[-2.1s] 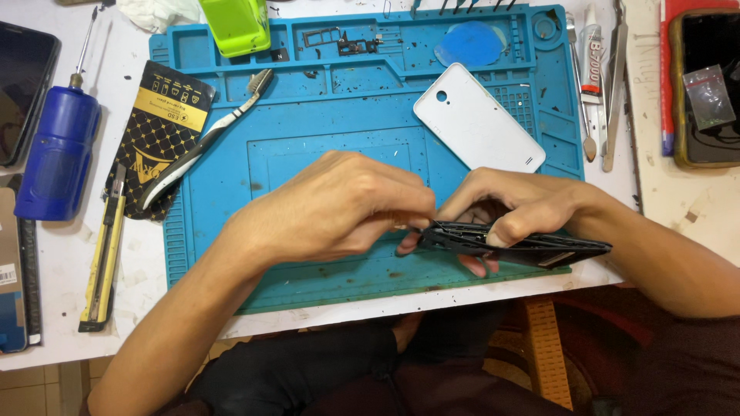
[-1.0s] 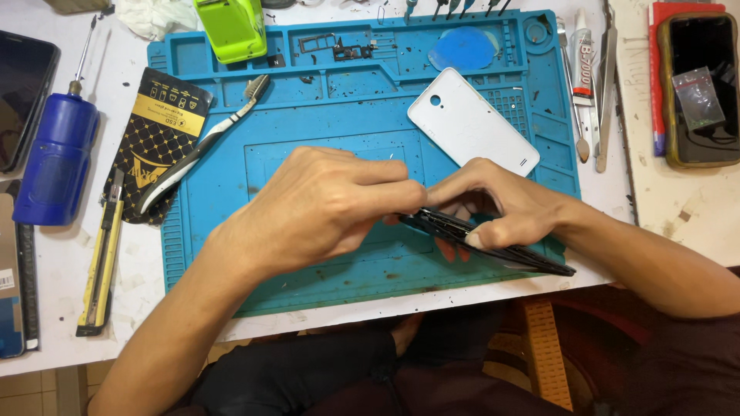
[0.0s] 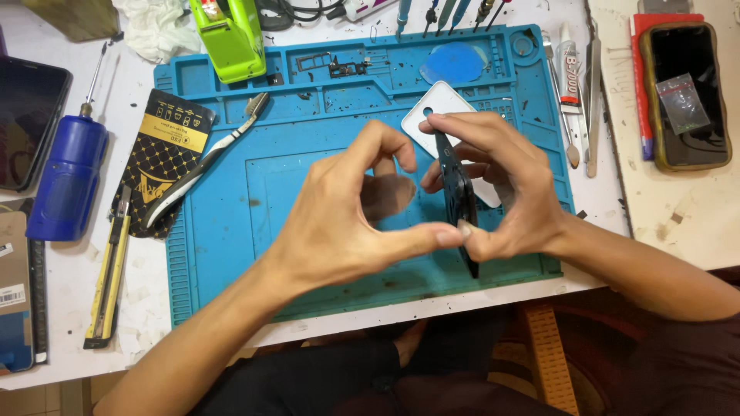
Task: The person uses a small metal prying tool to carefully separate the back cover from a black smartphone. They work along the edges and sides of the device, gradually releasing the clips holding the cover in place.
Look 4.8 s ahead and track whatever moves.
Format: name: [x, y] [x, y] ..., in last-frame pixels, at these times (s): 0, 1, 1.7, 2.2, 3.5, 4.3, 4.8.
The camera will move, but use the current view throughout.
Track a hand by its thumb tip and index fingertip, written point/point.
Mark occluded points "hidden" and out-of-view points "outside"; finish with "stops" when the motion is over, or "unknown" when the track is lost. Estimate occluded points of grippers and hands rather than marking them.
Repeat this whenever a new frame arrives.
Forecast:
black smartphone: [458, 199] [458, 191] [459, 190] [464, 187] [465, 209] [471, 222] [476, 224]
small metal prying tool: [386, 195] [437, 241] [439, 244] [424, 265] hidden hidden hidden
left hand: [457, 235]/[406, 173] [472, 244]/[444, 163] [460, 252]/[451, 161] [445, 239]/[449, 177] [345, 153]/[355, 176] [376, 148]/[358, 150] [365, 142]/[390, 141]
right hand: [452, 218]/[434, 125] [428, 231]/[454, 137] [437, 224]/[467, 134] [447, 237]/[461, 118] [502, 244]/[427, 156] [516, 264]/[432, 185] [475, 257]/[435, 192]

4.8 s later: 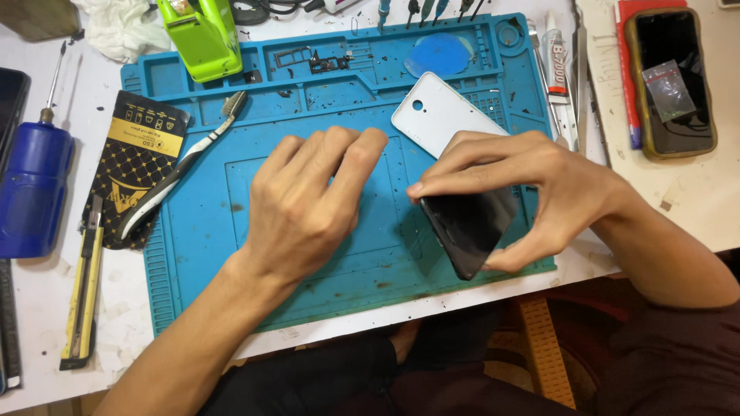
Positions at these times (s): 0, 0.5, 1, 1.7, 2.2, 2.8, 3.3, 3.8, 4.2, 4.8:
black smartphone: [468, 225] [456, 198] [452, 225] [442, 218] [507, 109] [502, 106] [517, 104] [535, 102] [555, 99] [595, 99]
small metal prying tool: hidden hidden [352, 180] [358, 173] [364, 155] [371, 173] [367, 179] [357, 171] [342, 174] [344, 176]
left hand: [347, 144]/[375, 141] [360, 149]/[379, 134] [384, 168]/[381, 184] [378, 161]/[381, 168] [373, 134]/[375, 151] [380, 144]/[377, 155] [374, 143]/[371, 154] [365, 130]/[356, 144] [346, 133]/[347, 145] [349, 145]/[356, 162]
right hand: [468, 259]/[424, 194] [445, 226]/[400, 169] [455, 259]/[423, 178] [446, 253]/[420, 171] [541, 34]/[493, 51] [555, 42]/[492, 75] unknown

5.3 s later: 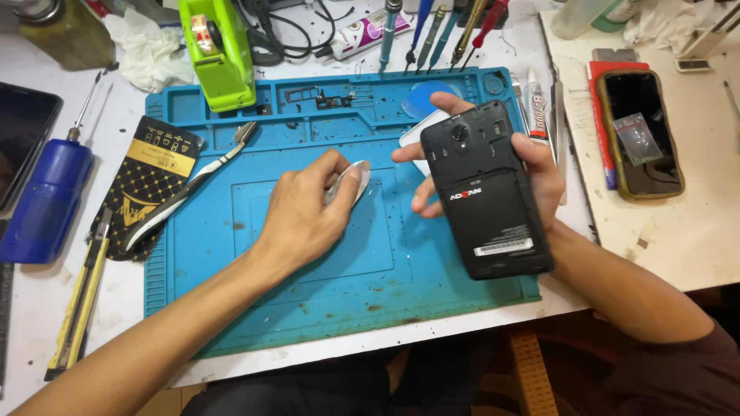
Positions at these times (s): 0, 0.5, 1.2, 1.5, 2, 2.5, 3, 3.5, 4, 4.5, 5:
black smartphone: [486, 191] [431, 211] [434, 214] [442, 209] [443, 201] [428, 193] [429, 202] [414, 202] [422, 206] stops
small metal prying tool: [345, 185] [333, 191] [350, 216] [351, 222] [360, 232] [342, 202] [349, 223] [339, 203] [355, 232] [353, 233] [349, 233]
left hand: [357, 169]/[345, 191] [347, 178]/[346, 193] [373, 204]/[366, 224] [378, 210]/[372, 227] [383, 223]/[380, 234] [347, 180]/[352, 191] [370, 216]/[386, 168] [359, 192]/[358, 204] [376, 220]/[378, 236] [374, 221]/[371, 239] [370, 217]/[366, 238]
right hand: [513, 141]/[436, 101] [435, 158]/[378, 170] [443, 156]/[397, 191] [449, 148]/[426, 188] [450, 142]/[437, 212] [453, 163]/[445, 178] [448, 182]/[441, 185] [413, 197]/[398, 169] [423, 196]/[412, 172] [421, 198]/[409, 178] [419, 201]/[409, 176]

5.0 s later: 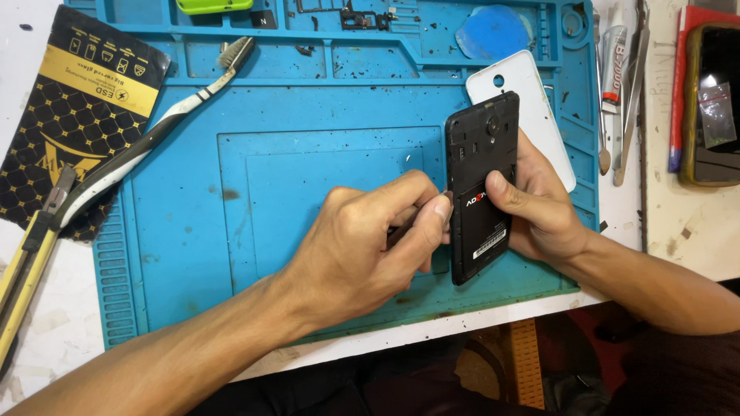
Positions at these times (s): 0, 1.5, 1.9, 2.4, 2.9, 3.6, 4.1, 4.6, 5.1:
black smartphone: [482, 187] [483, 184] [477, 184] [474, 186] [466, 189] [477, 190] [483, 189] [473, 198] [479, 199]
small metal prying tool: [407, 225] [413, 221] [403, 215] [397, 212] [394, 211] [408, 221] [426, 237] [433, 232] [427, 226]
left hand: [443, 207]/[430, 233] [447, 205]/[425, 231] [441, 200]/[419, 226] [436, 196]/[413, 220] [436, 195]/[420, 213] [455, 206]/[423, 240] [466, 205]/[438, 246] [470, 207]/[442, 248] [456, 215]/[443, 239]
right hand: [490, 179]/[466, 139] [491, 165]/[462, 130] [486, 174]/[463, 131] [483, 177]/[459, 132] [477, 180]/[447, 140] [488, 179]/[454, 136] [495, 176]/[457, 134] [485, 174]/[442, 147] [491, 168]/[449, 152]

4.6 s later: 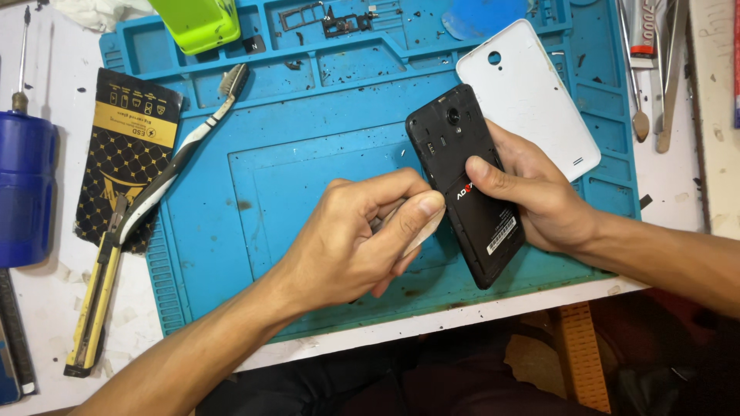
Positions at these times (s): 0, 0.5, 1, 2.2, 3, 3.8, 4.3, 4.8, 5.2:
left hand: [438, 199]/[418, 241] [428, 208]/[420, 232] [424, 211]/[412, 239] [424, 204]/[415, 248] [429, 204]/[417, 243] [438, 202]/[425, 245] stops

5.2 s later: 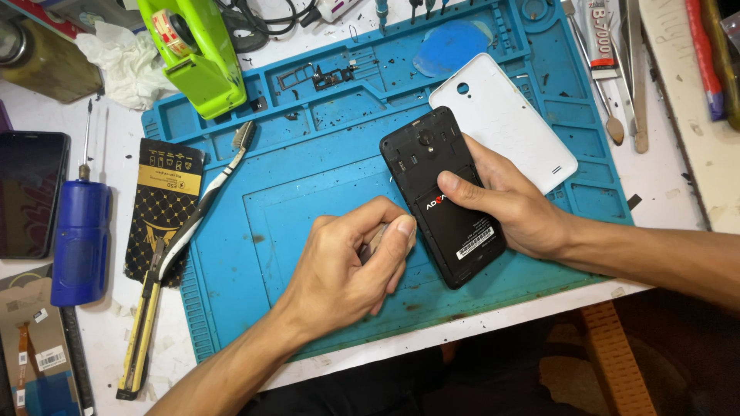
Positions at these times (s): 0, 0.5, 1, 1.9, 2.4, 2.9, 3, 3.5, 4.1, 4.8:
black smartphone: [443, 196] [443, 203] [443, 202] [445, 197] [442, 196] [446, 190] [446, 192] [448, 185] stops
small metal prying tool: [376, 242] [378, 246] [372, 248] [373, 245] [375, 242] [378, 242] [378, 243] [386, 241] [393, 267] [395, 269]
left hand: [412, 221]/[404, 257] [409, 229]/[405, 257] [404, 230]/[395, 259] [406, 228]/[393, 261] [404, 224]/[396, 257] [410, 224]/[401, 258] [412, 223]/[401, 258] [411, 217]/[412, 241] [422, 237]/[413, 268] [428, 238]/[415, 271]
right hand: [445, 174]/[415, 153] [440, 179]/[411, 167] [440, 180]/[412, 164] [446, 182]/[426, 151] [443, 179]/[420, 150] [450, 169]/[430, 147] [450, 167]/[430, 144] [453, 159]/[430, 141] [456, 153]/[434, 138] [459, 153]/[439, 135]

